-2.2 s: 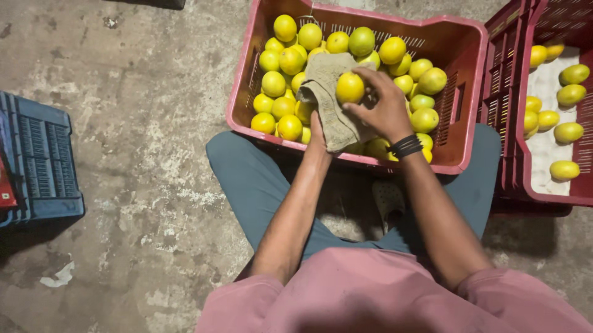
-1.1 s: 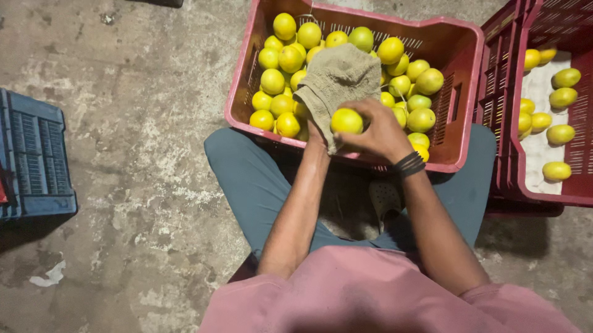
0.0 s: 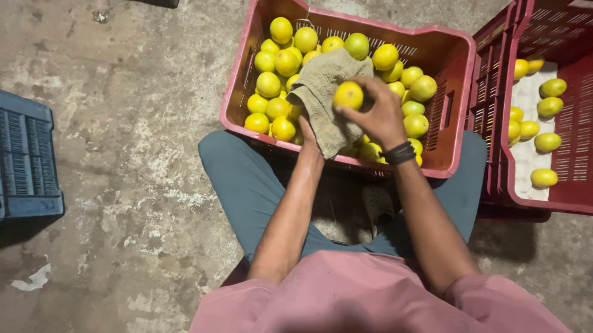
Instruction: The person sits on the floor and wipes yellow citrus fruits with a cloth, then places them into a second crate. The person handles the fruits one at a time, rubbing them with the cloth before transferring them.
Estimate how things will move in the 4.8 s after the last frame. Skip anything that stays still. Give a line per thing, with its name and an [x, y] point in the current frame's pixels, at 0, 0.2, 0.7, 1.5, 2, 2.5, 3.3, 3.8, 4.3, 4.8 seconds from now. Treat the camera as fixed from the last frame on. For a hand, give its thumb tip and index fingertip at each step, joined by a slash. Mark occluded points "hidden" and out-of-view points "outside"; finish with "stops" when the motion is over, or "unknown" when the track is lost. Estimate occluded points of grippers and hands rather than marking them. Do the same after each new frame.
grey-beige cloth: [325, 93] [330, 101] [328, 98] [321, 91] [324, 88] [318, 97] [333, 90] [329, 101] [338, 101] [340, 101]
yellow citrus fruit: [348, 96] [356, 80] [349, 92] [328, 113] [321, 122] [323, 107] [322, 120] [334, 109] [383, 108] [557, 129]
right hand: [341, 109]/[351, 82] [348, 96]/[354, 65] [343, 110]/[352, 75] [334, 124]/[338, 88] [324, 126]/[332, 92] [328, 111]/[336, 78] [333, 125]/[337, 96] [339, 116]/[355, 78] [380, 120]/[399, 90] [572, 116]/[568, 120]

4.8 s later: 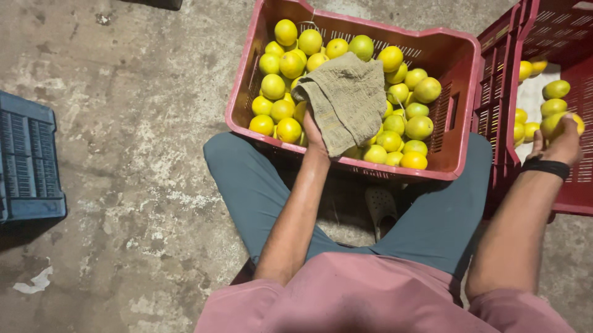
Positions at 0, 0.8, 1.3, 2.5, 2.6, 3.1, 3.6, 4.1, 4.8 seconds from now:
grey-beige cloth: [343, 100] [340, 96] [337, 101] [333, 104] [336, 100] [332, 104] [334, 97] [330, 96] [332, 101]
yellow citrus fruit: [559, 126] [551, 106] stops
yellow citrus fruit: [390, 58] [391, 52] [396, 67] [364, 108] [362, 114] [362, 101] [351, 121] [357, 106] [363, 107]
left hand: [309, 98]/[335, 86] [308, 97]/[331, 84] [306, 98]/[330, 83] [326, 108]/[342, 99] [323, 107]/[344, 98] [323, 103]/[343, 93] [313, 104]/[337, 93] [317, 103]/[336, 93] [318, 99]/[339, 92]
right hand: [573, 114]/[569, 118] [378, 72]/[385, 44] [400, 77]/[399, 60] [347, 122]/[356, 94] [350, 128]/[357, 102] [351, 107]/[357, 90] [345, 132]/[341, 106] [343, 120]/[355, 94] [346, 121]/[358, 95]

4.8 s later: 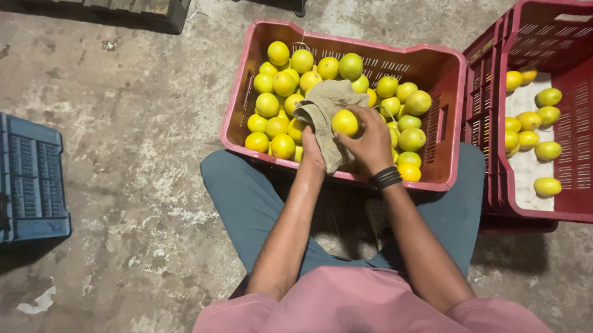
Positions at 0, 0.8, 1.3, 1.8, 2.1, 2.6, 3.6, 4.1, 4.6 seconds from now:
yellow citrus fruit: [345, 123] [340, 128] [347, 116] [341, 111] [339, 119] [341, 108] [340, 120] [331, 136] [327, 131]
left hand: [313, 114]/[333, 106] [312, 117]/[332, 107] [316, 115]/[332, 107] [310, 116]/[329, 103] [310, 116]/[329, 103] [310, 114]/[329, 103] [306, 111]/[326, 98] [299, 114]/[326, 98] [295, 118]/[320, 103]
right hand: [337, 134]/[348, 110] [331, 134]/[336, 115] [338, 128]/[344, 101] [346, 109]/[355, 92] [334, 129]/[344, 105] [336, 127]/[342, 97] [331, 135]/[345, 102] [334, 152]/[336, 116] [325, 144]/[333, 114]

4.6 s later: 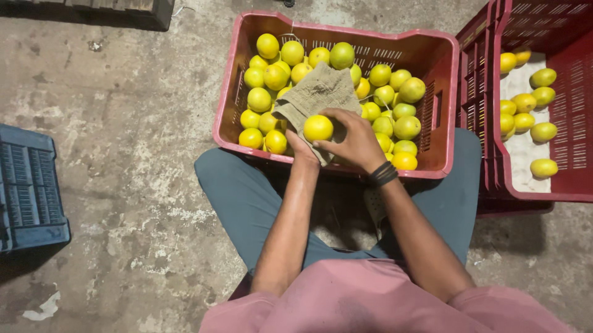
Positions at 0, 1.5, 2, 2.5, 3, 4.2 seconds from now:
yellow citrus fruit: [318, 129] [325, 119] [334, 110] [325, 112] [324, 130] [332, 104]
right hand: [316, 142]/[323, 111] [325, 128]/[334, 106] [326, 123]/[334, 96] [333, 101]/[342, 89] [316, 131]/[325, 118] [329, 125]/[335, 91]

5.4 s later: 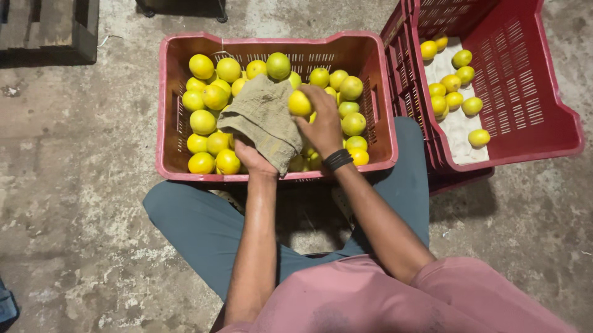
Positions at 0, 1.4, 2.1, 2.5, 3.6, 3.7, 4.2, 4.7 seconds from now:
yellow citrus fruit: [299, 103] [427, 78] stops
yellow-green citrus fruit: [353, 124] [351, 127] [339, 106] [301, 101] [270, 126] [271, 135] [271, 122] [268, 129]
right hand: [294, 119]/[301, 88] [349, 134]/[351, 117] [329, 119]/[340, 94] [293, 116]/[298, 85] [269, 141]/[271, 109] [265, 152]/[267, 122] [268, 137]/[269, 110] [267, 130]/[271, 110]

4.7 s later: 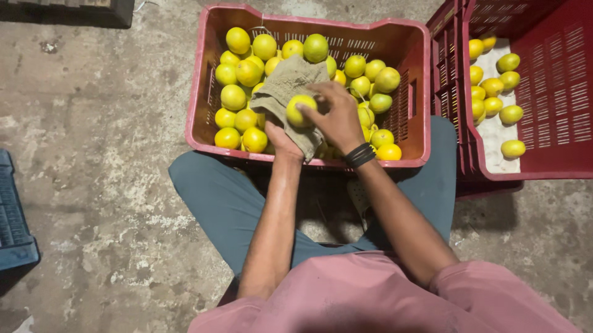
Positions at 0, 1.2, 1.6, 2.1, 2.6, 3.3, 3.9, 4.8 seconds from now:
yellow-green citrus fruit: [301, 110] [305, 88] [302, 109] [314, 87] [303, 113] [304, 119] [308, 107] [307, 90]
right hand: [301, 110]/[307, 91] [300, 107]/[311, 70] [307, 122]/[308, 89] [310, 104]/[315, 67] [299, 127]/[303, 94] [308, 131]/[305, 103] [305, 125]/[310, 89] [302, 110]/[307, 77]

